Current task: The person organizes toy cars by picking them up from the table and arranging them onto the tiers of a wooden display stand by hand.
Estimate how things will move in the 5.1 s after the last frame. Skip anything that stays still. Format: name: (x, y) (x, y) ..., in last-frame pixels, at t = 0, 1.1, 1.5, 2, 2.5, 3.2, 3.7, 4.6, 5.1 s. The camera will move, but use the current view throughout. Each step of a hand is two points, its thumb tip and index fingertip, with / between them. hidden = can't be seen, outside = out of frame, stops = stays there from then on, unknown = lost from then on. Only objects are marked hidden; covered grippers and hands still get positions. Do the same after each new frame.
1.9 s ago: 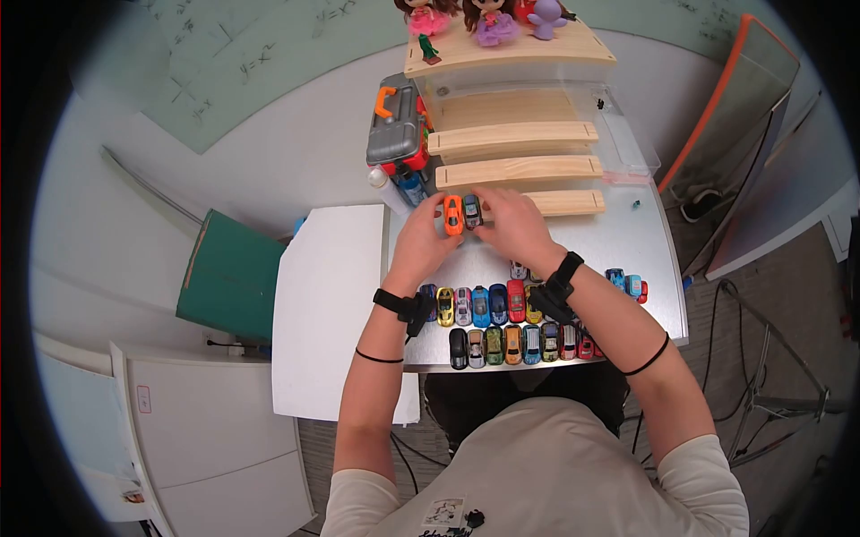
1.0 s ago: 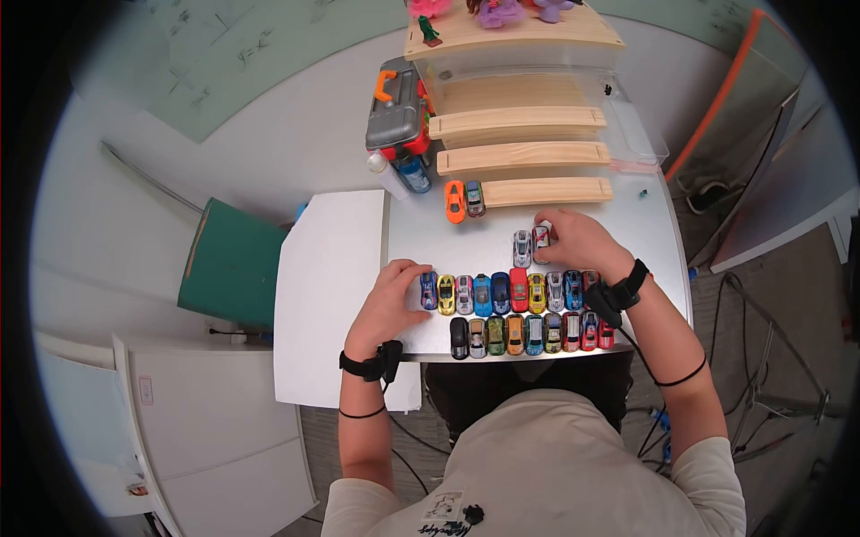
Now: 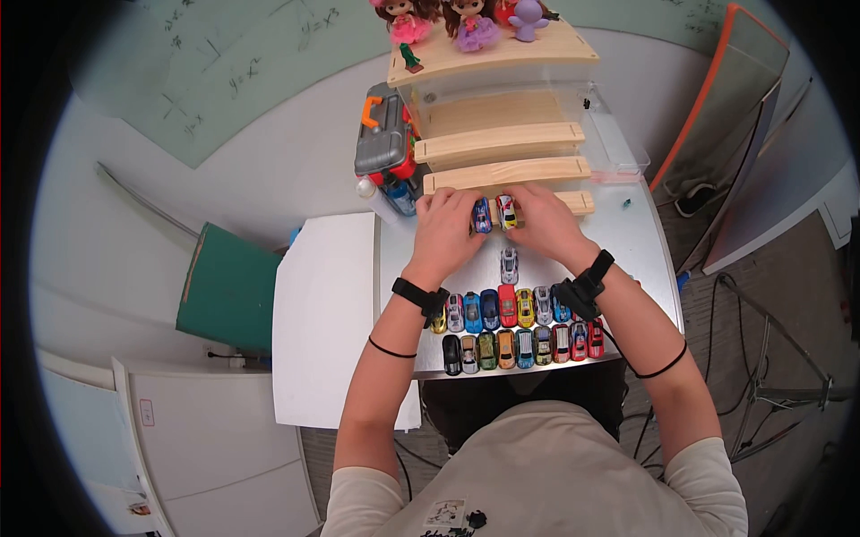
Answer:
yellow and black toy car: (438, 320) (437, 312) (437, 311) (462, 265) (518, 215) stops
silver toy race car: (509, 264) (509, 258) (511, 254) (539, 230) (539, 209) (530, 210) stops
black toy car: (451, 353) (451, 353) (451, 353) (451, 353) (451, 353) (451, 353) (451, 353) (432, 343) (549, 213)
blue and black patterned toy car: (606, 279) (606, 279) (606, 279) (606, 279) (606, 279) (606, 279) (606, 279) (613, 277) (580, 213)
left hand: (481, 237)/(479, 197) (433, 333)/(432, 291) (437, 333)/(442, 291) (460, 286)/(458, 238) (518, 229)/(516, 200) (470, 264)/(466, 234) (454, 377)/(448, 335) (437, 368)/(425, 323) (548, 236)/(546, 188)
right hand: (512, 229)/(507, 195) (507, 278)/(512, 246) (512, 273)/(515, 238) (540, 252)/(541, 216) (541, 231)/(539, 193) (558, 260)/(549, 224) (623, 300)/(616, 266) (618, 304)/(614, 262) (584, 238)/(580, 195)

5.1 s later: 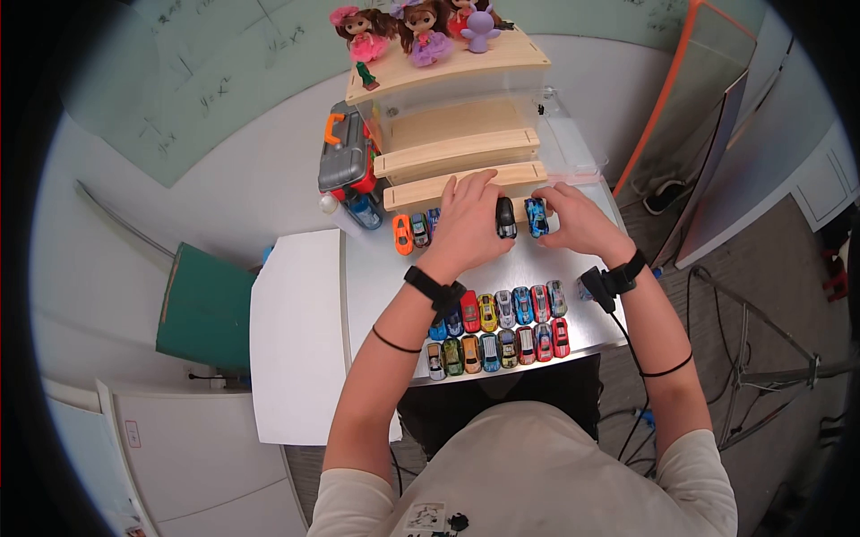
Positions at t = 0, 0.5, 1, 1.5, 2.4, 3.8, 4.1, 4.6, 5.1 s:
red toy car with black windows: (560, 337) (560, 337) (560, 337) (560, 334) (560, 335) (536, 207) stops
white and tan toy car: (435, 360) (435, 360) (435, 360) (435, 360) (436, 361) (406, 335) (408, 322) (385, 234) (392, 198)
gray-green patterned toy car: (556, 298) (556, 298) (556, 298) (556, 298) (556, 298) (556, 298) (556, 298) (556, 293) (482, 210)
left hand: (506, 241)/(501, 194) (508, 235)/(498, 195) (499, 239)/(493, 195) (431, 371)/(422, 336) (437, 385)/(431, 344) (413, 359)/(398, 320) (411, 349)/(400, 305) (391, 258)/(377, 218) (398, 217)/(385, 181)
right hand: (542, 240)/(536, 199) (530, 234)/(522, 191) (536, 237)/(531, 196) (572, 358)/(567, 319) (566, 363)/(559, 322) (547, 227)/(539, 187) (556, 244)/(551, 204) (565, 314)/(554, 275) (488, 238)/(479, 192)

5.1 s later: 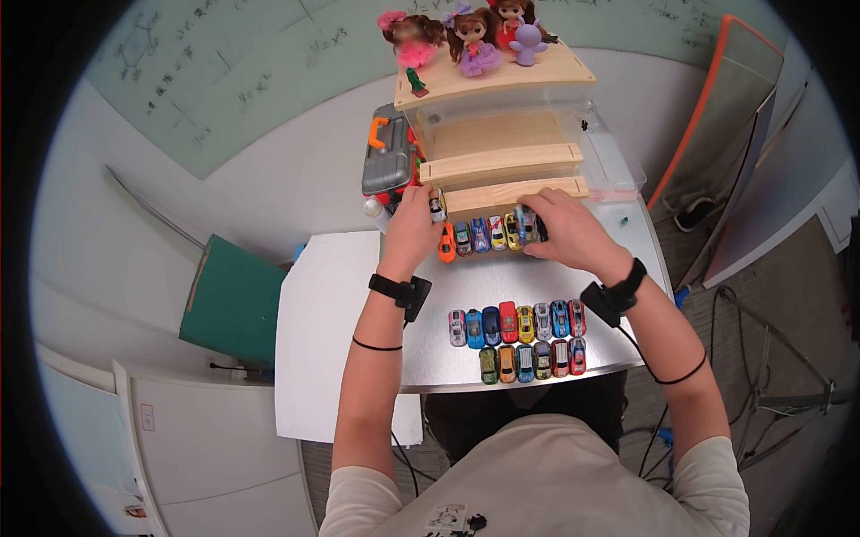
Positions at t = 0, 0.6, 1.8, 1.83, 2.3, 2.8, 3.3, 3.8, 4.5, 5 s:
gray-green patterned toy car: (527, 223) (453, 202) stops
silver and pink toy car: (457, 328) (457, 328) (457, 327) (457, 327) (457, 326) (452, 300) (474, 199) stops
red and silver toy car: (576, 317) hidden (576, 315) (576, 316) (576, 309) (577, 296) (500, 201) (489, 196) stops
left hand: (441, 224)/(429, 188) (434, 226)/(423, 192) (461, 354)/(455, 306) (461, 354)/(455, 306) (459, 349)/(455, 305) (453, 325)/(447, 283) (478, 223)/(468, 181) (471, 222)/(464, 181) (468, 336)/(465, 300) (470, 345)/(474, 302)
right hand: (531, 251)/(524, 205) (455, 224)/(460, 192) (585, 333)/(580, 295) (585, 333)/(580, 295) (582, 326)/(578, 291) (583, 316)/(579, 281) (505, 220)/(501, 183) (491, 216)/(491, 184) (559, 301)/(555, 269) (565, 330)/(561, 291)

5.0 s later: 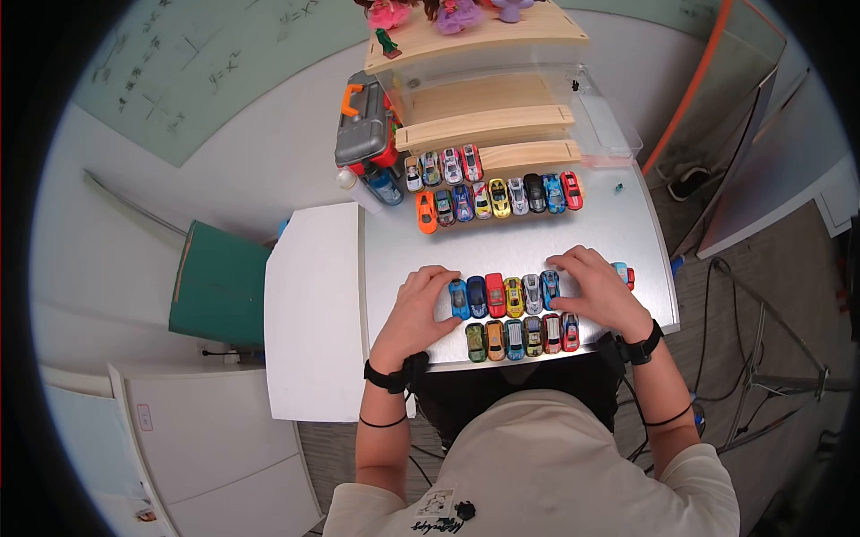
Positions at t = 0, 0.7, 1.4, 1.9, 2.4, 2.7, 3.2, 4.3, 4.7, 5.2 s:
light blue toy car: (458, 298) (452, 292) (499, 160) (489, 160) stops
blue toy race car with white markings: (550, 289) (550, 286) (531, 170) (510, 157) stops
navy blue toy car: (477, 295) (477, 295) (477, 295) (477, 295) (477, 295) (475, 291) (475, 287) (533, 158) stops
silver toy car with blue markings: (532, 293) (532, 293) (532, 293) (532, 293) (532, 293) (533, 292) (531, 278) (555, 157) (549, 153) (546, 153)
left hand: (456, 321)/(458, 275) (452, 314)/(451, 269) (498, 183)/(494, 138) (491, 183)/(483, 148) (474, 252)/(467, 212) (478, 312)/(478, 269) (477, 311)/(477, 267) (533, 183)/(530, 141) (529, 180)/(524, 145) (526, 180)/(521, 143)
right hand: (556, 304)/(551, 262) (557, 308)/(551, 266) (539, 192)/(536, 149) (516, 180)/(514, 140) (544, 242)/(539, 201) (541, 311)/(534, 269) (535, 300)/(530, 260) (561, 180)/(558, 137) (555, 173)/(550, 133) (551, 177)/(546, 132)

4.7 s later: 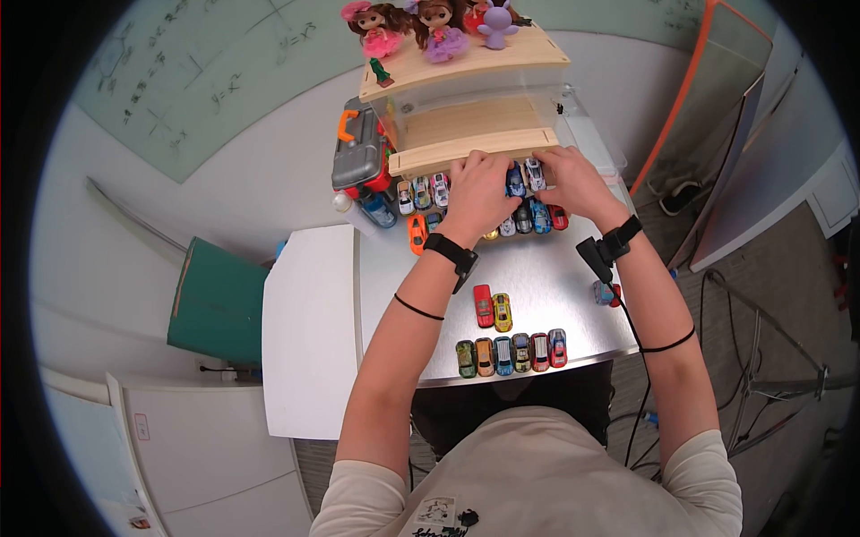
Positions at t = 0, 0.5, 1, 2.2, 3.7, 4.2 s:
red and blue toy car: (558, 348) (558, 348) (558, 348) (569, 316) (546, 173) (546, 173)
plain red toy car: (482, 305) (482, 305) (482, 305) (476, 303) (421, 253) (388, 177)
red toy car with white roof: (539, 352) (539, 352) (539, 352) (539, 352) (539, 352) (547, 335)
left hand: (516, 201)/(510, 169) (512, 202)/(507, 166) (468, 305)/(466, 268) (476, 326)/(477, 281) (423, 282)/(416, 225) (393, 201)/(384, 155)
right hand: (541, 195)/(536, 155) (537, 198)/(531, 155) (551, 309)/(541, 267) (573, 341)/(569, 298) (550, 338)/(543, 289) (552, 357)/(548, 318)

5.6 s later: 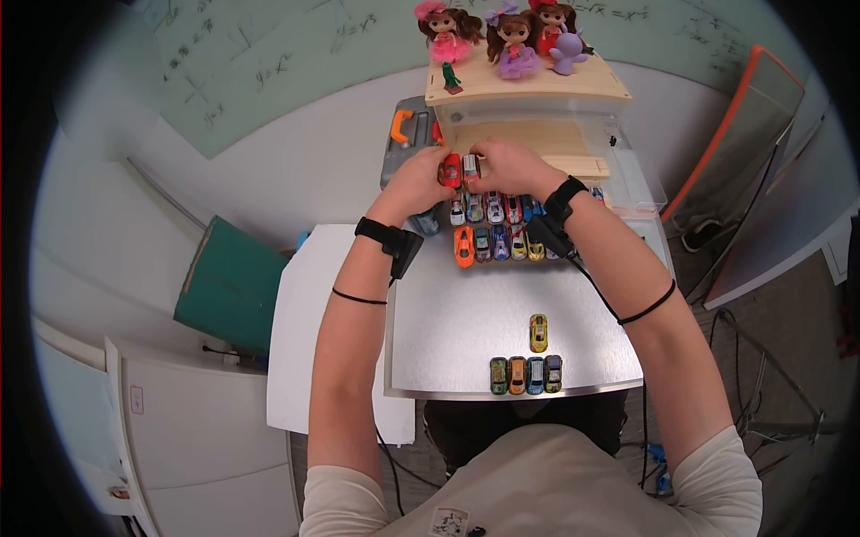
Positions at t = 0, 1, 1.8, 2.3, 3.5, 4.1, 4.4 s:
green toy car: (499, 375) (499, 375) (497, 372) (481, 238) (490, 170) stops
olive camouflage toy car: (552, 373) (552, 373) (553, 371) (573, 273) (508, 168) stops
left hand: (453, 198)/(451, 153) (499, 383)/(500, 337) (495, 394)/(504, 354) (480, 264)/(483, 213) (486, 193)/(479, 150) (515, 391)/(513, 345) (516, 394)/(525, 351)
right hand: (471, 190)/(473, 153) (568, 383)/(567, 339) (558, 394)/(558, 354) (576, 298)/(581, 252) (516, 184)/(518, 140) (559, 374)/(556, 342) (550, 397)/(547, 357)

